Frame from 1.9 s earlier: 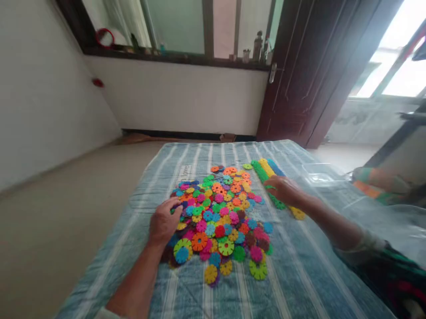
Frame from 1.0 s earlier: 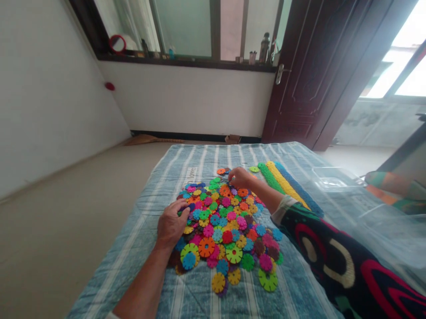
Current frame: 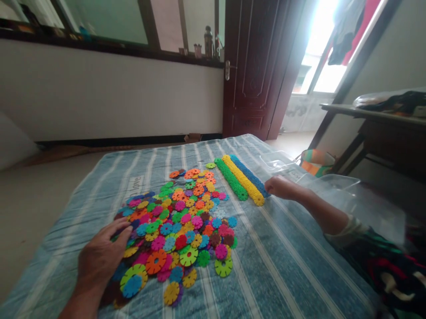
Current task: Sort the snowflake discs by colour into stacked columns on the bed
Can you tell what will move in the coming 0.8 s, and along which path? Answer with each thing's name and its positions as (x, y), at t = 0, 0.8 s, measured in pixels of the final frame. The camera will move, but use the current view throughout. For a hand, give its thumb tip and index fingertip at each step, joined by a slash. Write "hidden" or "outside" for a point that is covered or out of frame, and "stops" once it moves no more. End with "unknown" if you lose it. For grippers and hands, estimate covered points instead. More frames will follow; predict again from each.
right hand: (273, 191)/(269, 195) (269, 197)/(261, 188)

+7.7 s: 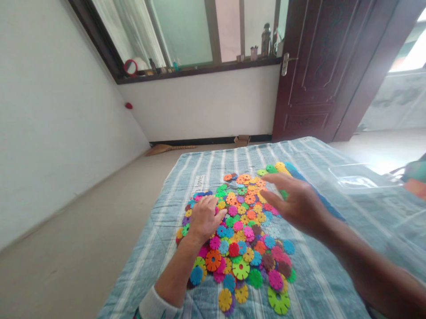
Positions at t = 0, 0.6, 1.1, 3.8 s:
dark blue snowflake disc: (234, 176) (234, 176) (230, 181) (342, 216)
left hand: (224, 210)/(220, 204) (191, 197)/(190, 197) (186, 202)/(187, 203) (188, 197)/(186, 200)
right hand: (261, 194)/(257, 183) (235, 194)/(238, 197) (232, 183)/(228, 181) (342, 221)/(333, 212)

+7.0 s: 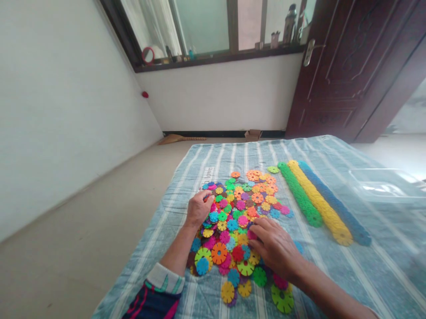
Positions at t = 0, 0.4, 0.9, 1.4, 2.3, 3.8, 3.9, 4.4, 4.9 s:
green snowflake disc: hidden hidden (244, 186) (306, 197) (310, 217) hidden hidden hidden hidden
green snowflake disc: hidden hidden hidden hidden hidden (237, 187) (237, 188) (269, 182) (322, 216)
right hand: (251, 239)/(252, 241) (250, 204)/(251, 209) (244, 191)/(245, 193) (304, 193)/(304, 198) (316, 222)/(305, 219) (237, 187)/(239, 187) (237, 188)/(238, 187) (271, 180)/(269, 182) (320, 213)/(318, 217)

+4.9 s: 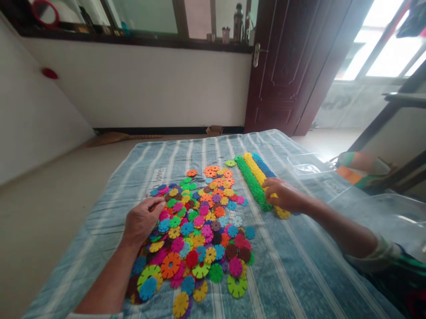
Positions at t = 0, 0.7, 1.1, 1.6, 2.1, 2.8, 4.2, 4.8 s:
red snowflake disc: hidden hidden hidden hidden (184, 228) (205, 197) hidden hidden
left hand: (163, 203)/(165, 201) (163, 204)/(166, 202) (164, 206)/(167, 204) (162, 207)/(166, 206) (146, 203)/(150, 204) (155, 204)/(158, 207) stops
right hand: (268, 201)/(268, 204) (269, 210)/(258, 207) (272, 211)/(260, 212) (207, 240)/(204, 240) (188, 219)/(190, 217) (205, 198)/(208, 197) (186, 208)/(187, 202) (211, 190)/(213, 198)

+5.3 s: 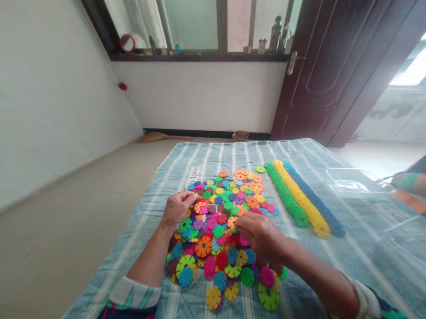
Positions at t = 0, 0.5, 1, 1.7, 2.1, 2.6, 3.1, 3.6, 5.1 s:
lime green snowflake disc: (233, 225) (266, 225) (264, 221) (267, 220) (269, 220) (271, 221) (269, 221) (269, 221) hidden
left hand: (198, 195)/(199, 198) (212, 200)/(211, 202) (248, 219)/(248, 219) (258, 207)/(259, 207) (245, 208)/(245, 205) (254, 206)/(257, 197) (248, 199)/(244, 198) (248, 186)/(246, 187) (303, 223)/(295, 208)
right hand: (240, 227)/(242, 240) (274, 226)/(269, 233) (272, 223)/(268, 229) (274, 222)/(270, 228) (276, 222)/(273, 226) (279, 223)/(276, 227) (276, 223)/(275, 227) (274, 223)/(272, 227) (263, 262)/(262, 263)

